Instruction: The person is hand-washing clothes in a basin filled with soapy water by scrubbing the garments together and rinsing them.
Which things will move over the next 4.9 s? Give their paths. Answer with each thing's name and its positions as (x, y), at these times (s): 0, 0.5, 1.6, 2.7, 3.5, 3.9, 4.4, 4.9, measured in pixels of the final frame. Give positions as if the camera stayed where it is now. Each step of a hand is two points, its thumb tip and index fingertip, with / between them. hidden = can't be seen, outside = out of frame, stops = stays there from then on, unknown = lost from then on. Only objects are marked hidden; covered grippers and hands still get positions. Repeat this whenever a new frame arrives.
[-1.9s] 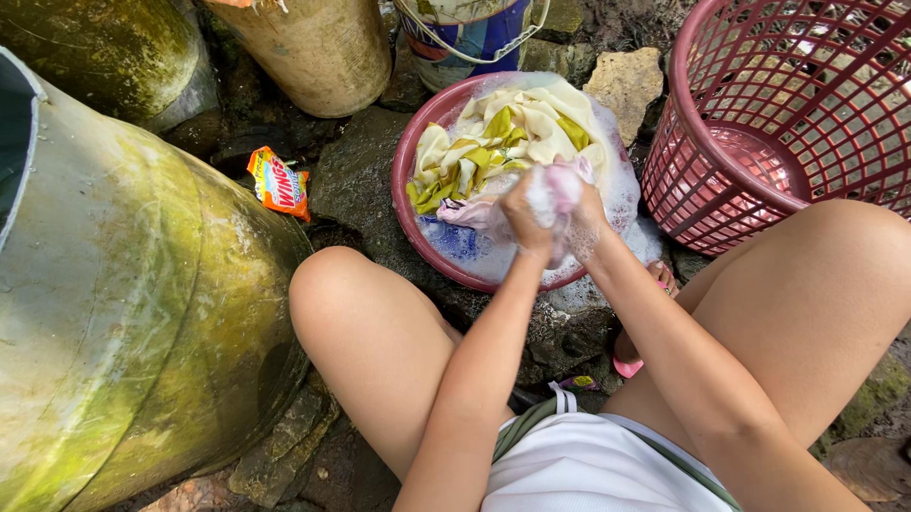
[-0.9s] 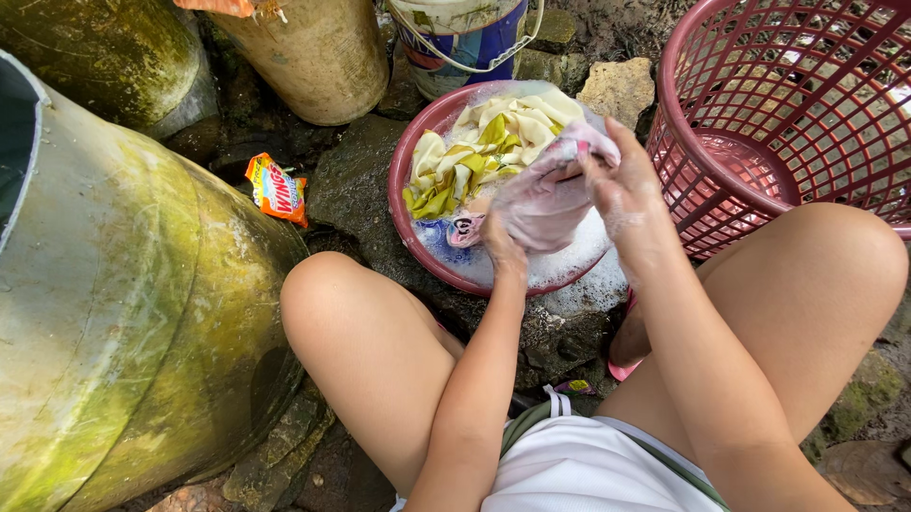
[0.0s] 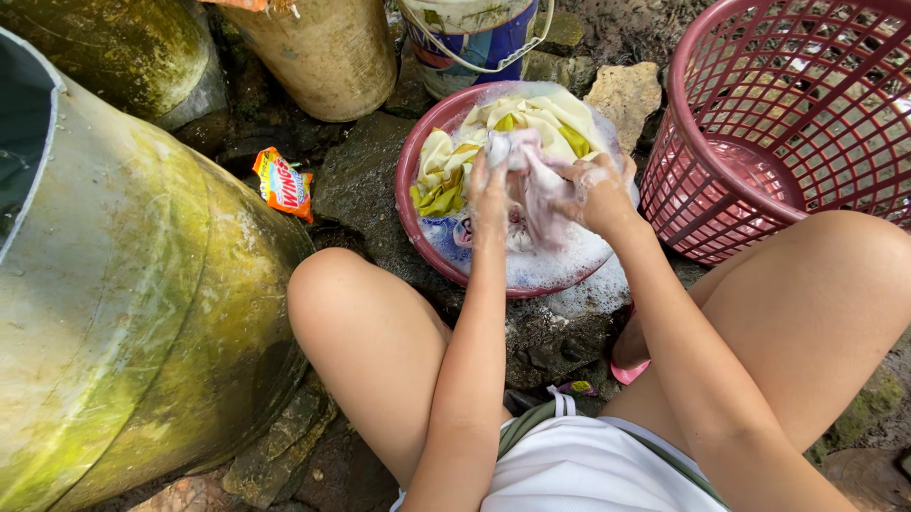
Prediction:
pale pink printed garment: (538, 185) (553, 196) (552, 192) (551, 175) (539, 214) (554, 195) (569, 201) (534, 220)
left hand: (510, 160)/(496, 145) (537, 185)/(532, 168) (502, 174)/(508, 162) (538, 196)/(517, 168) (507, 160)/(511, 166) (544, 192)/(532, 179) (596, 193)/(595, 177) (515, 172)/(512, 167)
right hand: (549, 204)/(562, 168) (593, 154)/(571, 161) (590, 143)/(577, 151) (558, 142)/(560, 141) (539, 169)/(553, 156) (558, 156)/(558, 147) (550, 187)/(545, 182) (560, 196)/(536, 192)

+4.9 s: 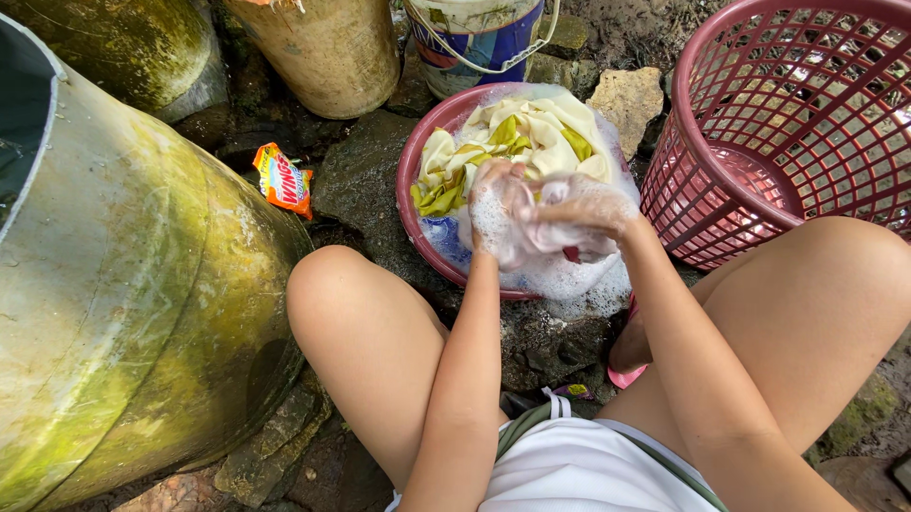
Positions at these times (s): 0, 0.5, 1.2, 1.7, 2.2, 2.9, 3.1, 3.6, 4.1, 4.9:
pale pink printed garment: (541, 220) (547, 202) (535, 209) (563, 182) (547, 199) (544, 195) (609, 229) (607, 272) (554, 230) (550, 193)
left hand: (524, 171)/(521, 166) (520, 166)/(522, 150) (493, 167)/(515, 181) (564, 167)/(555, 166) (510, 179)/(513, 167) (551, 221)/(539, 207) (562, 239)/(551, 229) (554, 273)/(543, 270) (536, 196)/(531, 204) (525, 117)/(531, 152)
right hand: (568, 197)/(544, 192) (566, 153)/(544, 164) (545, 171)/(564, 176) (566, 160)/(564, 161) (589, 184)/(580, 175) (558, 213)/(552, 203) (573, 233)/(572, 225) (561, 268)/(567, 262) (559, 186)/(552, 184) (569, 147)/(554, 155)

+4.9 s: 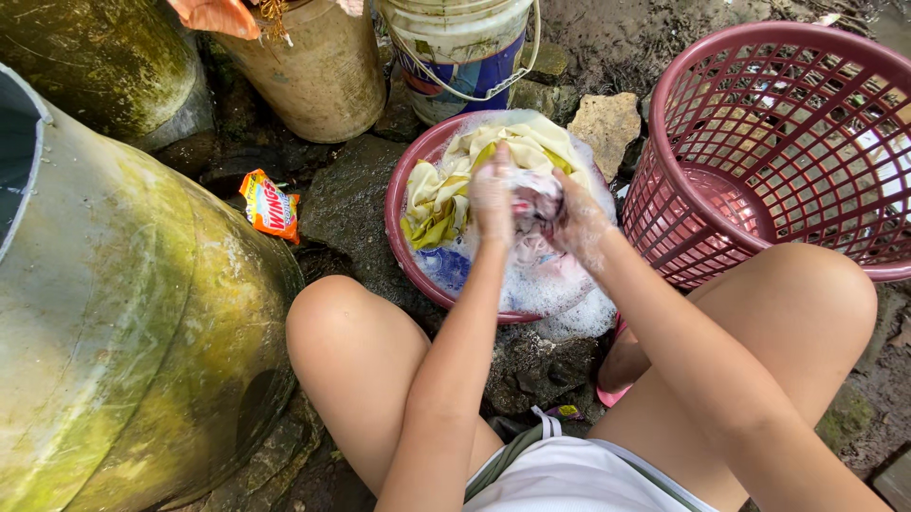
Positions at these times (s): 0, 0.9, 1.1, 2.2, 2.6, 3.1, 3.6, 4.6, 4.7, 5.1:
pale pink printed garment: (535, 213) (521, 213) (525, 198) (535, 173) (527, 188) (530, 187) (570, 191) (518, 187) (537, 168) (516, 189)
left hand: (509, 142)/(516, 176) (527, 165)/(531, 97) (520, 160)/(502, 75) (528, 104)/(523, 100) (495, 108)/(495, 103) (533, 147)/(531, 115) (581, 156)/(562, 142) (476, 177)/(491, 158) (547, 167)/(547, 146) (496, 165)/(485, 152)
right hand: (552, 168)/(538, 176) (539, 176)/(537, 165) (538, 155)/(534, 153) (568, 130)/(546, 128) (545, 187)/(535, 185) (544, 155)/(553, 170) (549, 157)/(531, 168) (555, 124)/(549, 160) (532, 148)/(531, 180) (512, 153)/(519, 169)

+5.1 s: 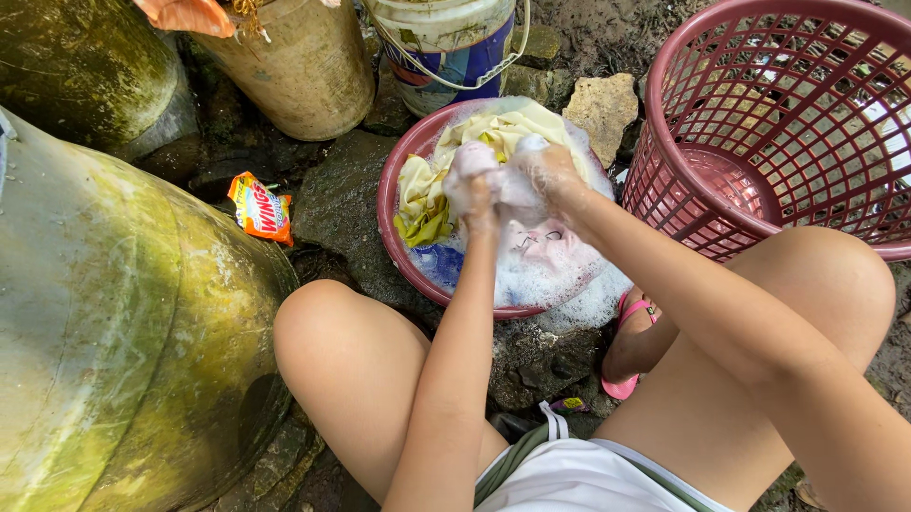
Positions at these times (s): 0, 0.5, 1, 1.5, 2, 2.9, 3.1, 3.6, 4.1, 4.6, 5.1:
pale pink printed garment: (510, 185) (517, 142) (548, 156) (521, 186) (538, 124) (509, 159) (511, 152) (529, 179) (527, 196) (538, 225) hidden
left hand: (488, 160)/(476, 147) (544, 198)/(550, 174) (567, 144)/(523, 134) (500, 173)/(487, 165) (509, 179)/(487, 157) (494, 169)/(494, 157) (496, 187)/(495, 174) (504, 128)/(512, 134) (498, 168)/(494, 176) (504, 244)/(506, 242) (522, 272)/(518, 271)
right hand: (504, 147)/(512, 164) (514, 146)/(519, 139) (530, 145)/(517, 161) (516, 177)/(522, 173) (563, 58)/(543, 89) (499, 160)/(507, 134) (520, 115)/(521, 129) (510, 154)/(500, 166) (555, 209)/(585, 130) (536, 254)/(538, 232) (546, 274)/(551, 261)

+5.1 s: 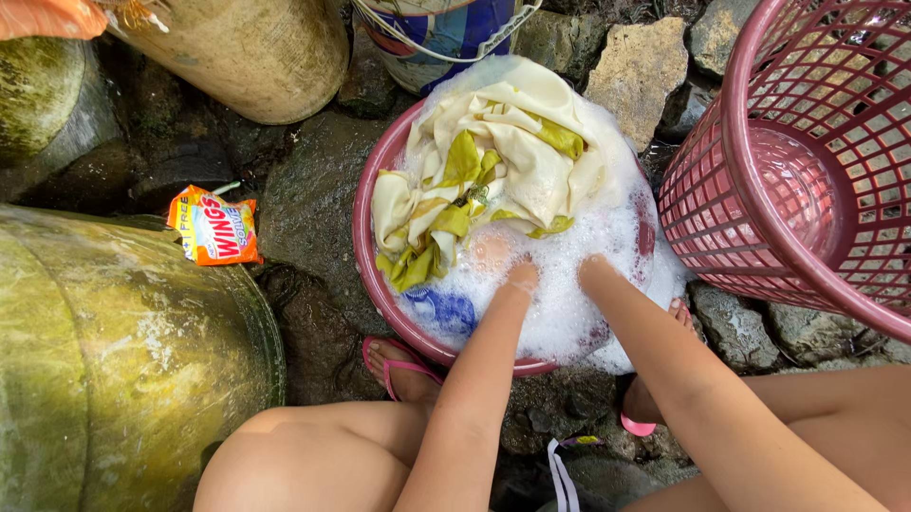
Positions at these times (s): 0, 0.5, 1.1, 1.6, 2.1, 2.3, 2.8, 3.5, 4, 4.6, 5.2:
pale pink printed garment: hidden hidden (549, 228) (561, 243) (579, 210) (580, 205) (545, 242) (560, 247) (590, 224) (562, 252) (613, 206)
left hand: (536, 264)/(531, 261) (527, 239)/(518, 240) (519, 171)/(514, 175) (553, 189)/(538, 153) (592, 222)/(597, 221) (612, 218)/(620, 217) (495, 210)/(507, 204) (519, 203)/(517, 193) (583, 231)/(578, 214) (555, 212)/(570, 198) (532, 232)/(538, 205)
right hand: (565, 272)/(571, 255) (558, 232)/(564, 225) (577, 190)/(562, 197) (567, 220)/(566, 223) (613, 193)/(584, 189) (586, 201)/(567, 210) (604, 195)/(567, 213) (583, 196)/(568, 204) (612, 194)/(620, 158) (545, 288)/(572, 240) (683, 166)/(656, 170)

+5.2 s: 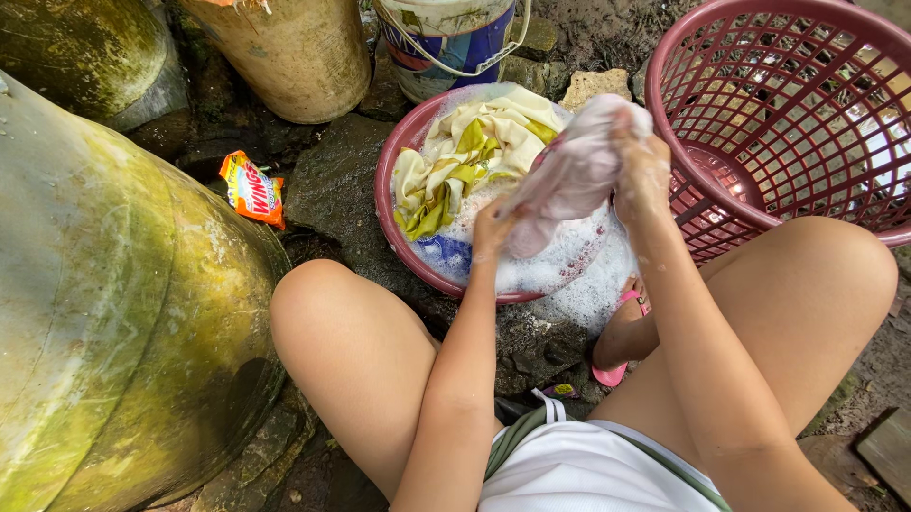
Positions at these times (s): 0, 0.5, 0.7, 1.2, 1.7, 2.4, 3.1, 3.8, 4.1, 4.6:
pale pink printed garment: (572, 171) (534, 180) (565, 188) (547, 148) (581, 191) (553, 150) (546, 178) (546, 169) (549, 158) (535, 179)
left hand: (515, 190)/(520, 180) (550, 159)/(539, 150) (565, 176)/(556, 162) (547, 202)/(528, 174) (594, 186)/(583, 167) (509, 170)/(501, 169) (568, 172)/(545, 154) (561, 186)/(550, 161) (534, 196)/(517, 180) (519, 147)/(523, 163)
right hand: (615, 137)/(599, 142) (549, 168)/(534, 168) (566, 144)/(540, 150) (577, 125)/(553, 137) (574, 176)/(556, 178) (557, 155)/(559, 129) (572, 151)/(562, 164) (522, 203)/(535, 195) (570, 122)/(563, 128) (528, 161)/(520, 166)

